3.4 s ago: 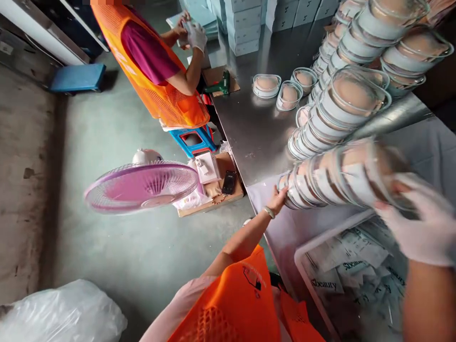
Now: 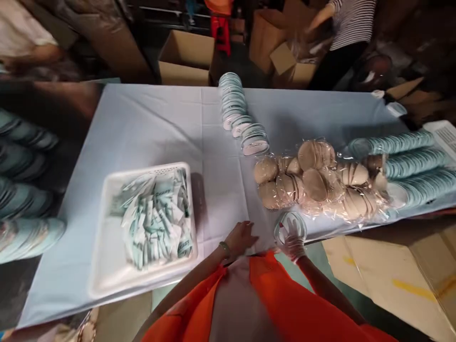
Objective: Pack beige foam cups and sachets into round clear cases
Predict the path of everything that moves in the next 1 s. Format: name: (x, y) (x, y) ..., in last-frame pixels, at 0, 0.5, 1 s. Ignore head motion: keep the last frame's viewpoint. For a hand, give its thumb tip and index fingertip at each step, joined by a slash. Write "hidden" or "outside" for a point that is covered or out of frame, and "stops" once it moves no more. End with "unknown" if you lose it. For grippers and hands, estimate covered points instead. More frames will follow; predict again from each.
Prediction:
empty round clear case: (290, 228) (275, 220) (242, 196)
left hand: (255, 237)/(253, 226) (278, 233)/(268, 208) (235, 204)/(231, 192)

